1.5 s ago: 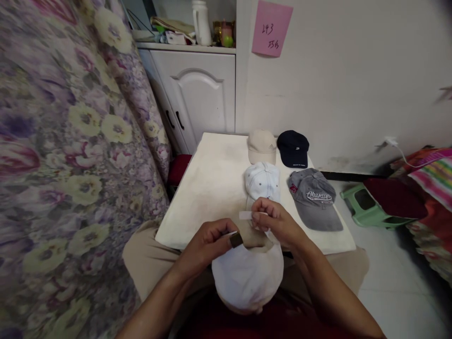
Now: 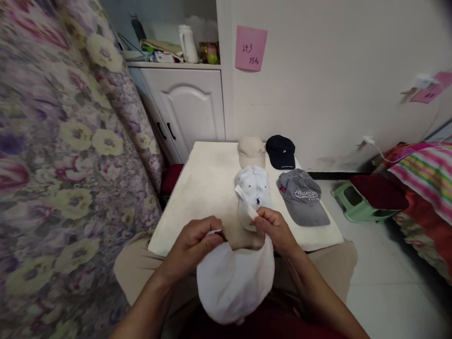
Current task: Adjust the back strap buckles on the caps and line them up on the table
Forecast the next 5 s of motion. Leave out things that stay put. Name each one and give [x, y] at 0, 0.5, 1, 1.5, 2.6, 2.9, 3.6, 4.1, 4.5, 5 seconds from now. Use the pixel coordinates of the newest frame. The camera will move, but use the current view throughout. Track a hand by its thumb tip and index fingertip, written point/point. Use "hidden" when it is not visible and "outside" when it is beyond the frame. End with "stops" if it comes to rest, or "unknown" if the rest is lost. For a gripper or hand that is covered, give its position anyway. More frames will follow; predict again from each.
white CK baseball cap: [235, 279] [248, 275] [246, 275] [247, 269] stops
left hand: [223, 235]/[223, 244] [233, 232]/[239, 240] [236, 235]/[241, 244] [232, 230]/[236, 236] [244, 239]/[249, 226] [242, 238]/[241, 228] [245, 238]/[242, 228] [243, 235]/[238, 235] [239, 233]/[236, 235] [237, 233]/[235, 235]
right hand: [254, 218]/[252, 225] [262, 220]/[258, 220] [261, 228]/[265, 231] [253, 225]/[257, 226] [249, 227]/[258, 232] [249, 229]/[254, 233] [245, 230]/[245, 233] [245, 226]/[248, 233] stops

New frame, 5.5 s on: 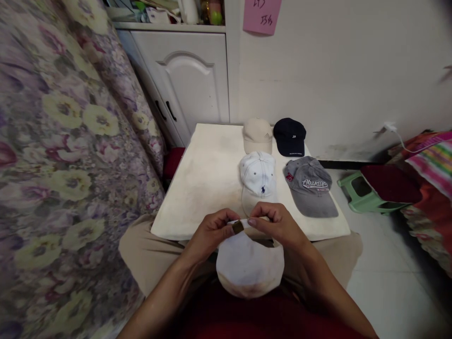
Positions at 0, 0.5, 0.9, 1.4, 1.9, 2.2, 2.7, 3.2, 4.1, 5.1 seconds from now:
left hand: [240, 225]/[239, 225] [242, 227]/[241, 226] [245, 225]/[244, 225] [248, 224]/[243, 223] [247, 225]/[243, 224] [248, 225]/[244, 223] [247, 230]/[246, 224] [248, 227]/[246, 222] [250, 229]/[247, 222] [251, 229]/[250, 220]
right hand: [248, 222]/[252, 226] [246, 225]/[249, 228] [248, 220]/[249, 222] [250, 222]/[250, 220] [250, 220]/[252, 220] [249, 220]/[251, 220] [246, 231]/[249, 223] [252, 224]/[252, 222] [248, 233]/[248, 223] [253, 227]/[255, 224]

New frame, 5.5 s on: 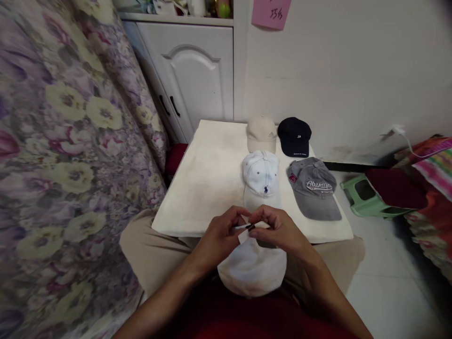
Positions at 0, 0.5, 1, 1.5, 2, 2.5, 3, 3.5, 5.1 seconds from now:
white CK baseball cap: [252, 265] [253, 265] [253, 265] [253, 265] [251, 265] [248, 263] [251, 262] [241, 258] [214, 230]
left hand: [254, 230]/[252, 220] [248, 232]/[256, 217] [251, 227]/[255, 216] [254, 229]/[248, 241] [253, 226]/[243, 239] [246, 225]/[245, 233] [231, 220]/[234, 226] [217, 210]/[222, 211] unknown
right hand: [249, 235]/[251, 226] [249, 233]/[252, 229] [252, 229]/[254, 228] [254, 223]/[261, 229] [256, 219]/[262, 226] [255, 217]/[260, 221] [263, 210]/[262, 210] [262, 212]/[254, 210] [244, 219]/[234, 210]

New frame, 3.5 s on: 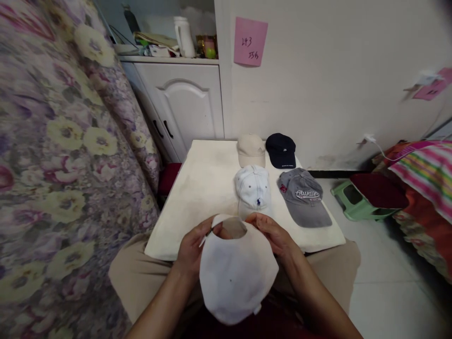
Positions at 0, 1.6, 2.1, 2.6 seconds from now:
white CK baseball cap: [238, 272] [211, 247] [207, 243] [212, 238]
right hand: [256, 224]/[249, 224] [240, 234]/[230, 225] [236, 232]/[226, 224] [239, 229]/[230, 219]

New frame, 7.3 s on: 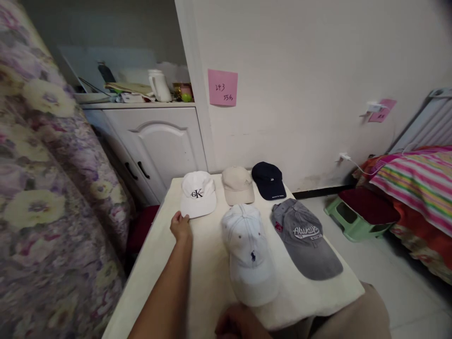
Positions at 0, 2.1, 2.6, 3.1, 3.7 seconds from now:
left hand: [181, 211]/[179, 210] [193, 207]/[195, 206] unknown

